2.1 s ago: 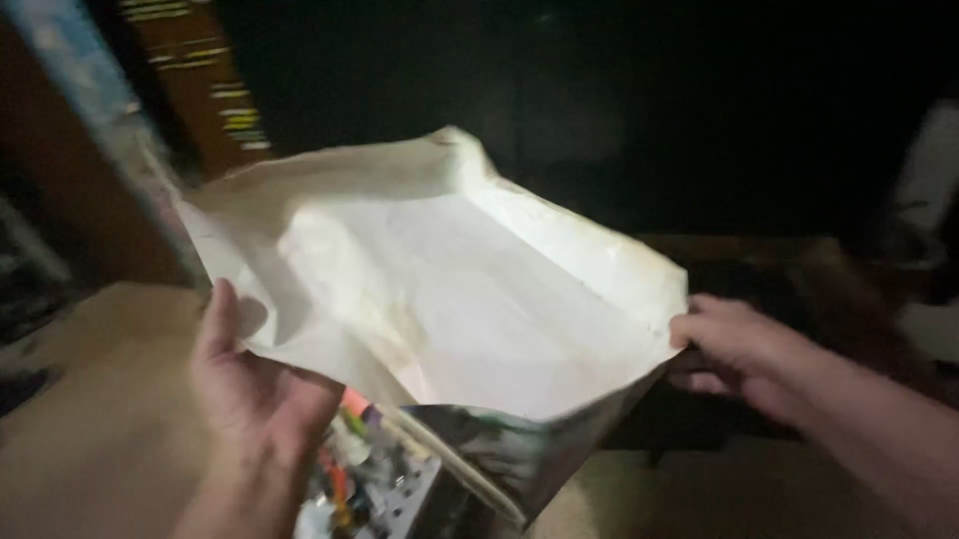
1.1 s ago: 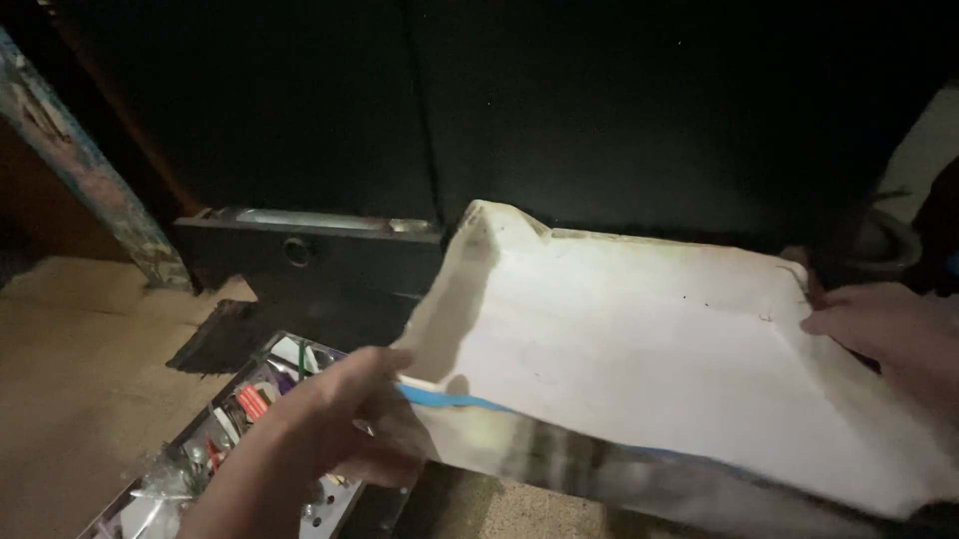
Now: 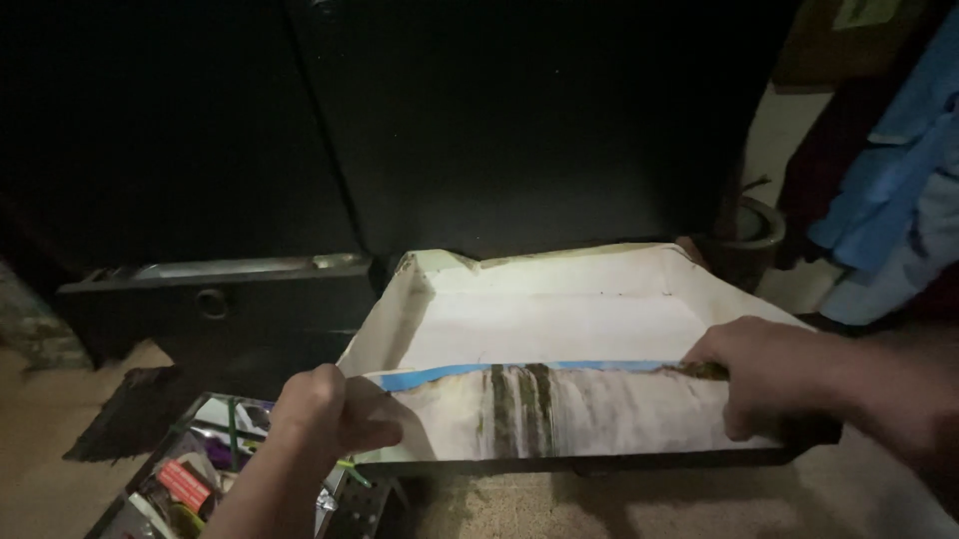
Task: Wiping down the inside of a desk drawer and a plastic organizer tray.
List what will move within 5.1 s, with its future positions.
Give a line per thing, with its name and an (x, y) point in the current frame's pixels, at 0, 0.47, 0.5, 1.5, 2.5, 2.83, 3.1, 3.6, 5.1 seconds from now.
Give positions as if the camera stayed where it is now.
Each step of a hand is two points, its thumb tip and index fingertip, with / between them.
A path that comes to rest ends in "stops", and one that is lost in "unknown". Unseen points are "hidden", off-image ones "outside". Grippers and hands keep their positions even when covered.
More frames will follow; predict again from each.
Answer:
white folded paper drawer liner: (557, 344) (559, 320) (558, 322) (564, 342) (564, 343) (563, 340) (570, 331) (561, 349) (425, 334)
left hand: (344, 380)/(379, 394) (380, 336)/(400, 365) (391, 336)/(402, 359) (481, 411)/(455, 449) (447, 402)/(441, 422) (464, 418)/(440, 436) (455, 436)/(433, 433) (485, 386)/(471, 356) outside
right hand: (731, 436)/(697, 387) (712, 401)/(691, 393) (707, 399)/(688, 390) (664, 405)/(692, 421) (665, 422)/(690, 441) (672, 401)/(717, 458) (684, 393)/(693, 375) (628, 361)/(642, 313) outside

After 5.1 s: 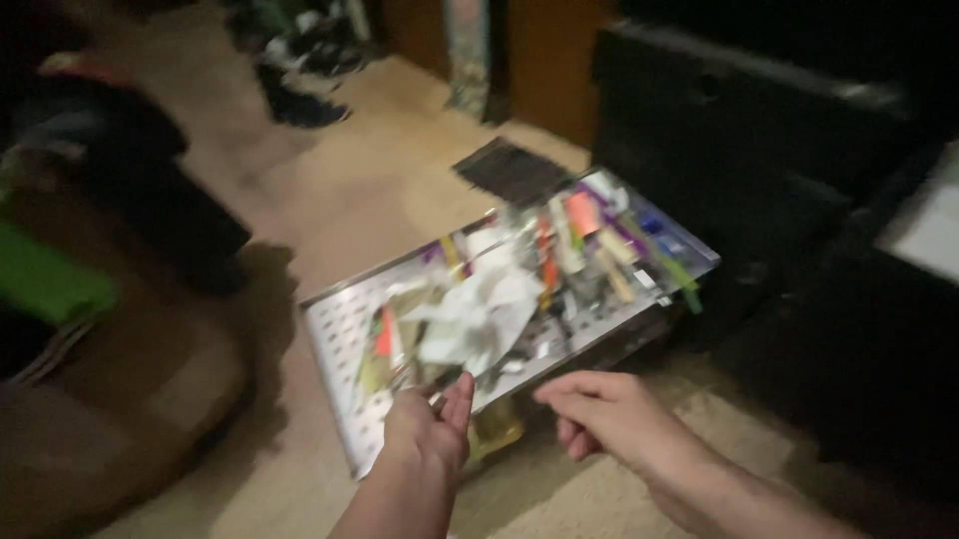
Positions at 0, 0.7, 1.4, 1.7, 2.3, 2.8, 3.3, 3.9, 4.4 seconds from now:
yellow plastic organizer tray: (494, 428) (494, 428) (449, 451) (481, 458) outside outside outside (130, 269) (192, 250)
grey-green cleaning cloth: (420, 329) (420, 329) (420, 329) (420, 329) (420, 329) (420, 329) (420, 329) (424, 352) (439, 363)
left hand: (488, 393)/(505, 392) (432, 497)/(443, 496) (429, 469)/(438, 467) (427, 493)/(446, 518) outside outside outside (133, 358)/(5, 266) (172, 337)/(86, 253)
right hand: (549, 395)/(535, 399) (533, 454)/(531, 447) (503, 440)/(505, 444) (555, 467)/(551, 464) outside outside (471, 434)/(462, 417) (427, 326)/(416, 314) (440, 324)/(449, 324)

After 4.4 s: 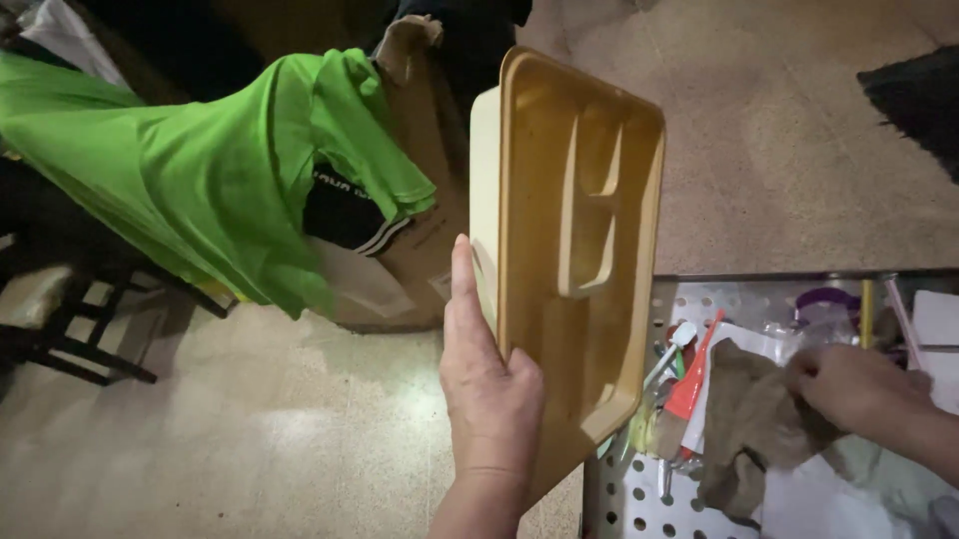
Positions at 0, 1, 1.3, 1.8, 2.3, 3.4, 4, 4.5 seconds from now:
yellow plastic organizer tray: (572, 284) (577, 287) (599, 334) (667, 381) (707, 435) outside stops
grey-green cleaning cloth: (754, 419) outside outside outside outside hidden hidden hidden
left hand: (507, 360)/(456, 233) (511, 255)/(460, 178) (523, 275)/(481, 205) (598, 386)/(636, 397) (649, 430)/(644, 428) unknown
right hand: (788, 376)/(795, 375) outside outside outside outside unknown

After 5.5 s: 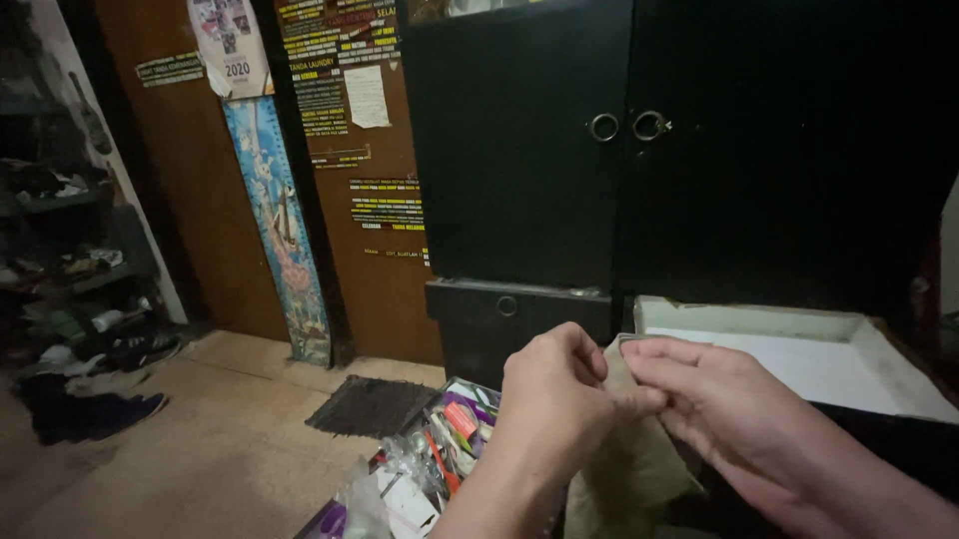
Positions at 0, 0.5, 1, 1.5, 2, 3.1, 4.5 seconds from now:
grey-green cleaning cloth: (629, 457) (601, 492) (595, 489) (607, 476) (582, 481) outside outside
left hand: (658, 398)/(594, 385) (597, 400)/(595, 399) (592, 401)/(599, 402) (538, 412)/(526, 358) (408, 357)/(443, 342) (434, 495)/(488, 485) outside
right hand: (643, 349)/(613, 361) (607, 371)/(590, 388) (619, 380)/(605, 393) (668, 382)/(643, 405) (668, 430)/(598, 465) (499, 489)/(467, 528) (347, 538)/outside

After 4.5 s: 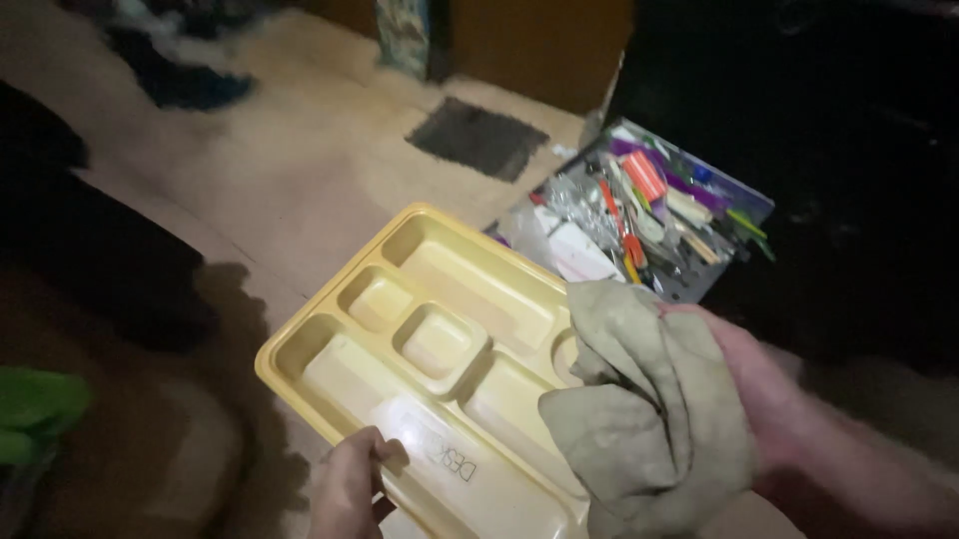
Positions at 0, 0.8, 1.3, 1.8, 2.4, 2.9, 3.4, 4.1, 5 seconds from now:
grey-green cleaning cloth: (652, 412) outside outside outside outside hidden outside hidden outside

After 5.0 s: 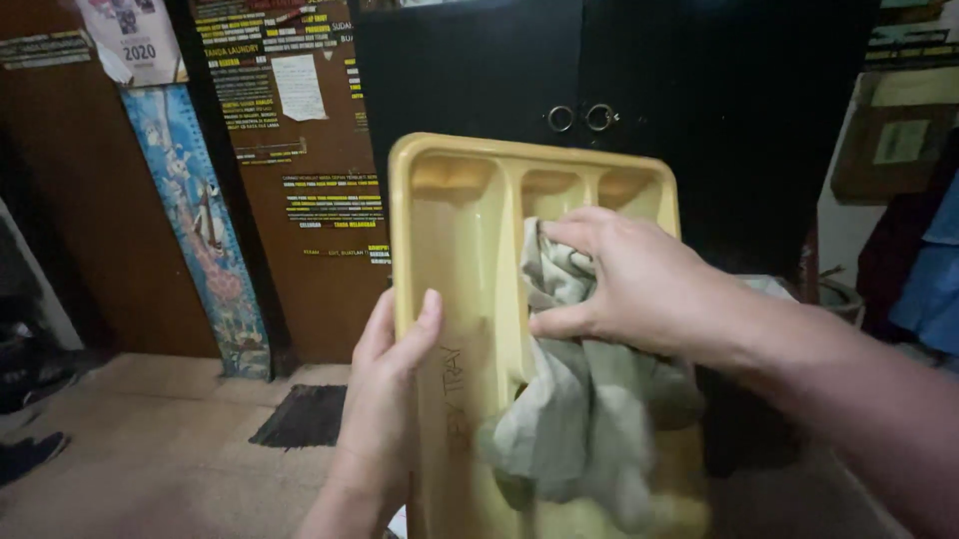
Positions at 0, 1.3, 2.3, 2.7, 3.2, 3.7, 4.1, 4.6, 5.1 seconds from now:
yellow plastic organizer tray: (542, 359) (499, 303) (526, 309) (518, 311) (527, 270) (540, 262) (524, 254) (523, 278) (509, 239)
grey-green cleaning cloth: (577, 389) (624, 429) (711, 426) (731, 399) (663, 484) (632, 491) (665, 488) (671, 487) (641, 499)
left hand: (431, 296)/(449, 287) (378, 244)/(401, 230) (400, 249)/(414, 239) (384, 264)/(397, 262) (389, 198)/(411, 183) (441, 197)/(442, 182) (419, 187)/(430, 188) (409, 221)/(415, 200) (377, 179)/(389, 165)
right hand: (537, 330)/(546, 230) (639, 368)/(604, 319) (634, 483)/(614, 471) (741, 353)/(725, 313) (675, 407)/(655, 387) (647, 419)/(623, 385) (641, 432)/(613, 388) (687, 404)/(652, 375) (612, 425)/(584, 410)

